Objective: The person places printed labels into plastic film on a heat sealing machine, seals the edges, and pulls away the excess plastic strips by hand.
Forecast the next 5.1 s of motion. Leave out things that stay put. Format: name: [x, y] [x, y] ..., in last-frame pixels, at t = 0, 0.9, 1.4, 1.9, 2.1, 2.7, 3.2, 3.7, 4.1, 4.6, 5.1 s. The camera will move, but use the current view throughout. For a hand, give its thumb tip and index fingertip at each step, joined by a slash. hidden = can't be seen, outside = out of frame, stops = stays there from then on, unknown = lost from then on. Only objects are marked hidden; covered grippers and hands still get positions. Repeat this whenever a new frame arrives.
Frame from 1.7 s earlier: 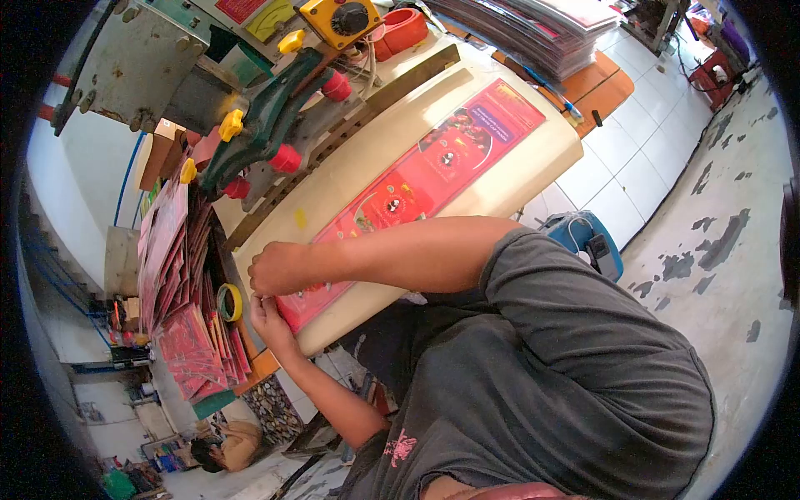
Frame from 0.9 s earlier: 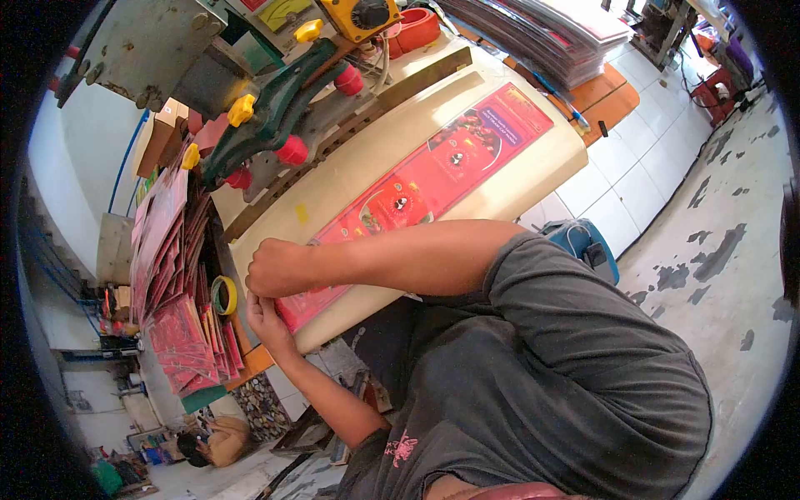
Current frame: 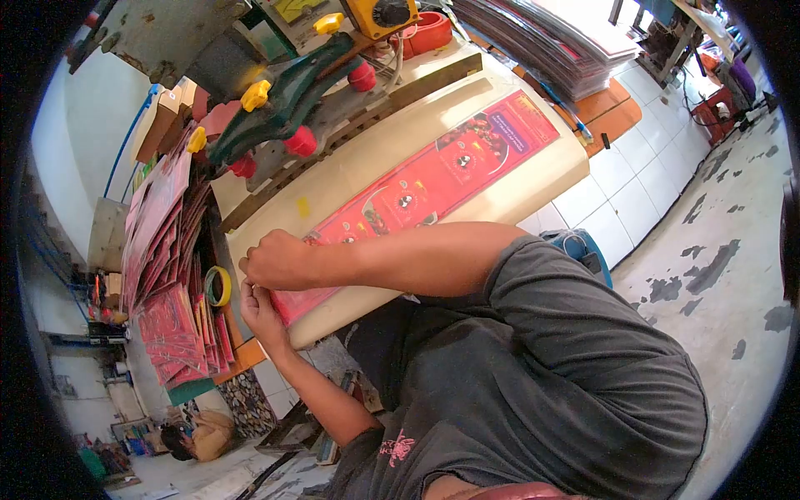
long red printed label in clear plastic film: [404, 201] [406, 204] [403, 204] [394, 205] [386, 209] [351, 214] [334, 228] [336, 240] [284, 277] [224, 333] [199, 353]
left hand: [257, 278]/[261, 271] [257, 277]/[264, 272] [255, 278]/[262, 276] [244, 283]/[252, 278] [237, 291]/[245, 284] [218, 366]/[224, 303] [271, 317]/[266, 300] [261, 326]/[256, 305] [220, 364]/[211, 351] [192, 408]/[184, 397] [202, 411]/[193, 389]
right hand: [261, 276]/[261, 267] [261, 277]/[264, 257] [261, 275]/[262, 263] [261, 273]/[266, 259] [264, 275]/[273, 255] [239, 254]/[246, 240] [230, 260]/[237, 247] [226, 262]/[236, 248] [228, 263]/[240, 247] [233, 268]/[246, 250] [229, 272]/[244, 253]

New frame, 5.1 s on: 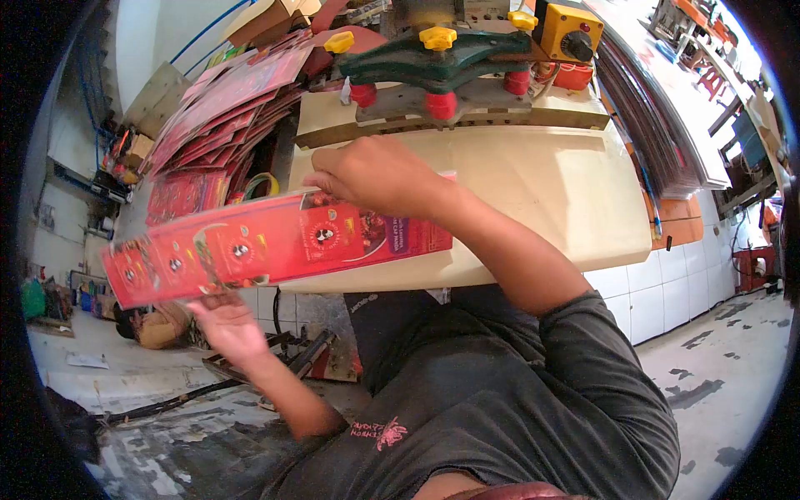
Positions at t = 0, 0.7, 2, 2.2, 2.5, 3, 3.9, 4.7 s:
long red printed label in clear plastic film: [225, 252] [166, 131] [126, 185] [132, 197] [157, 171] [196, 202] [176, 234] [199, 270]
thin clear plastic strip: hidden hidden hidden hidden [320, 189] [305, 196] hidden hidden
left hand: [190, 312]/[191, 284] [282, 229]/[274, 207] [270, 235]/[250, 221] [279, 235]/[257, 218] [314, 244]/[296, 225] [364, 290]/[350, 266] [337, 294]/[324, 275] [254, 298]/[245, 274]
right hand: [313, 186]/[335, 175] [306, 154]/[326, 166] [333, 204]/[337, 199] [337, 200]/[343, 194] [340, 181]/[346, 171] [312, 180]/[313, 179] [336, 267]/[340, 256] [338, 291]/[343, 282]

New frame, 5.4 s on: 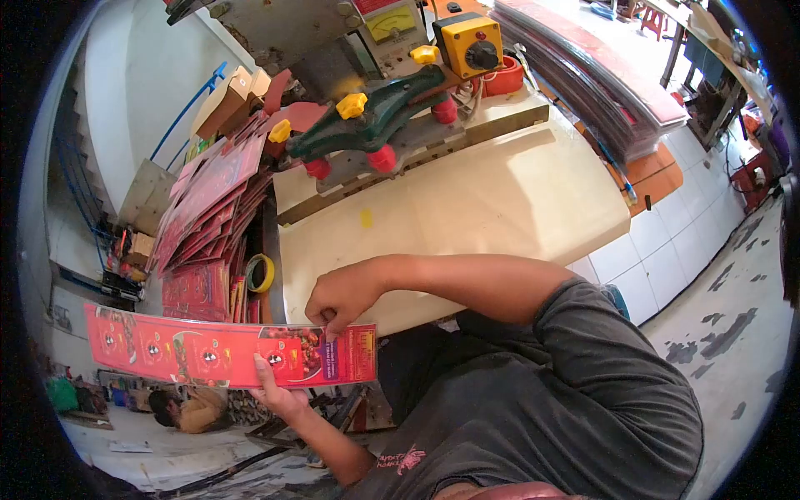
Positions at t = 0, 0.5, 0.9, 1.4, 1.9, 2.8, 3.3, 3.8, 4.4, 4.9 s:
long red printed label in clear plastic film: [204, 355] [207, 357] [233, 351] [292, 369] [341, 376] [346, 380] [337, 410] [261, 410] [193, 388] [184, 376]
thin clear plastic strip: hidden hidden [303, 313] [284, 299] [327, 326] [610, 125] [462, 358] [448, 351] stops
left hand: [255, 360]/[245, 348] [264, 368]/[245, 353] [301, 380]/[284, 363] [335, 390]/[328, 381] [348, 383]/[347, 377] [354, 400]/[347, 400] [352, 415]/[349, 417] [293, 398]/[293, 397] [219, 410]/[220, 399] [216, 387]/[213, 368]
right hand: [333, 341]/[331, 326] [332, 327]/[337, 324] [311, 291]/[313, 291] [284, 259]/[288, 264] [373, 124]/[354, 137] [642, 79]/[633, 71] [385, 396]/[402, 395] [408, 328]/[404, 314] [425, 319]/[417, 307] [453, 362]/[454, 360]

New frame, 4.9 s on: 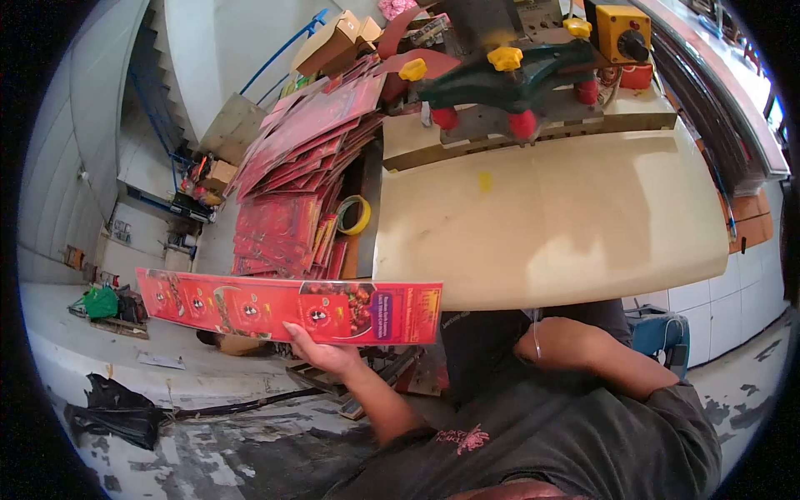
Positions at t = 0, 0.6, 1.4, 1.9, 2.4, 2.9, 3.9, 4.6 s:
long red printed label in clear plastic film: [248, 309] [292, 268] [318, 248] [329, 253] [351, 253] [354, 253] [339, 258] [440, 233]
thin clear plastic strip: [536, 337] [611, 322] [609, 320] [541, 337] [592, 324] [584, 327] [642, 274] hidden
left hand: [282, 327]/[282, 306] [371, 279]/[333, 275] [360, 257]/[380, 246] [377, 259]/[397, 249] [399, 261]/[420, 252] [405, 262]/[423, 248] [384, 265]/[388, 243] [382, 260]/[390, 242]
right hand: [535, 352]/[535, 350] [540, 363]/[511, 315] [565, 358]/[548, 312] [578, 371]/[581, 365] [559, 460]/outside [572, 460]/outside [591, 232]/[579, 235] [664, 196]/[652, 190]

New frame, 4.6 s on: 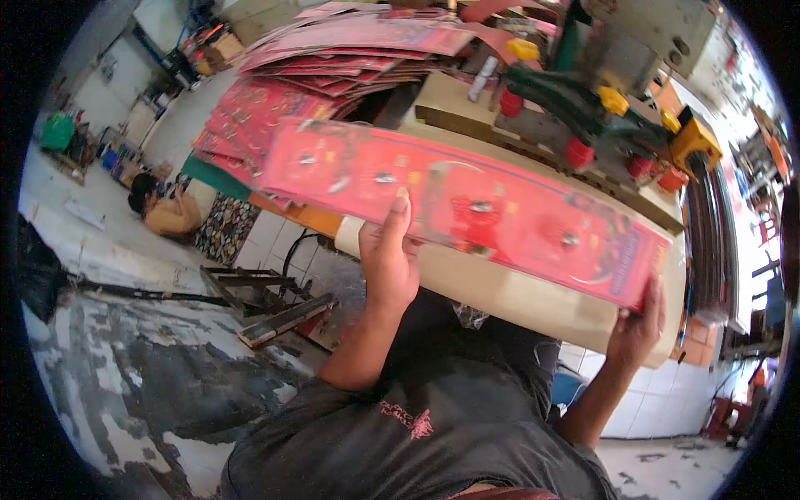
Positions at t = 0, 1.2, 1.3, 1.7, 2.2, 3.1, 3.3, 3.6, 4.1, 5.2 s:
long red printed label in clear plastic film: [465, 206] [504, 210] [508, 209] [520, 206] [524, 211] [518, 211] [522, 211] [524, 211] [519, 215] [520, 219]
thin clear plastic strip: hidden hidden hidden hidden hidden [643, 330] [642, 333] [643, 334] [643, 332] [611, 334]
left hand: [394, 202]/[408, 188] [421, 196]/[439, 191] [421, 191]/[438, 189] [408, 188]/[432, 187] [408, 190]/[423, 185] [406, 196]/[418, 189] [409, 194]/[423, 191] [411, 194]/[426, 193] [426, 205]/[429, 189] [429, 207]/[431, 192]
right hand: [657, 284]/[650, 275] [650, 288]/[641, 283] [653, 288]/[641, 286] [655, 292]/[642, 288] [657, 291]/[652, 274] [653, 280]/[643, 277] [651, 283]/[643, 274] [651, 283]/[650, 267] [653, 281]/[658, 267] [602, 275]/[620, 256]

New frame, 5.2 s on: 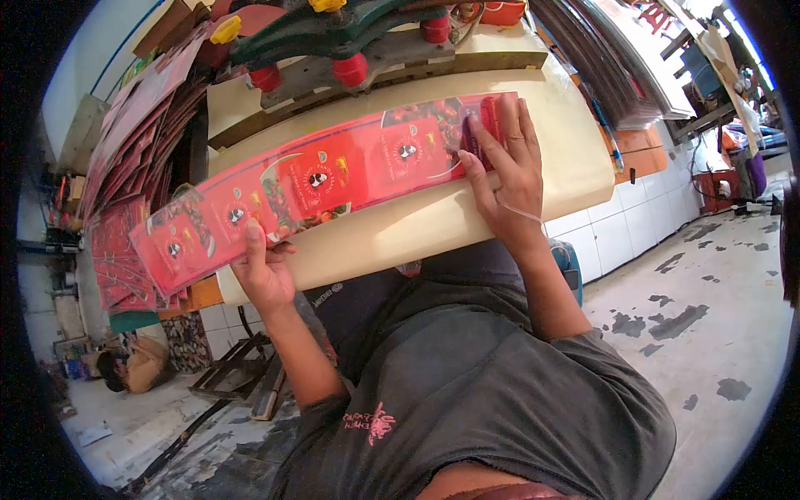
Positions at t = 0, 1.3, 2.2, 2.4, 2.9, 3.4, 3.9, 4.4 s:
long red printed label in clear plastic film: [314, 181] [310, 185] [253, 207] [228, 224] [93, 145] [87, 145] [98, 125] hidden
thin clear plastic strip: [520, 212] hidden hidden hidden hidden hidden hidden [510, 270]
left hand: [249, 228]/[246, 212] [238, 233]/[241, 218] [260, 238]/[269, 227] [227, 257]/[231, 243] [62, 209]/[67, 203] [150, 94]/[136, 83] [165, 100]/[146, 85] [394, 288]/[388, 254]
right hand: [464, 159]/[473, 126] [553, 136]/[561, 105] [536, 136]/[531, 101] [542, 134]/[515, 105] [530, 135]/[497, 140] [516, 134]/[491, 141] [511, 137]/[488, 145] [410, 248]/[404, 181]

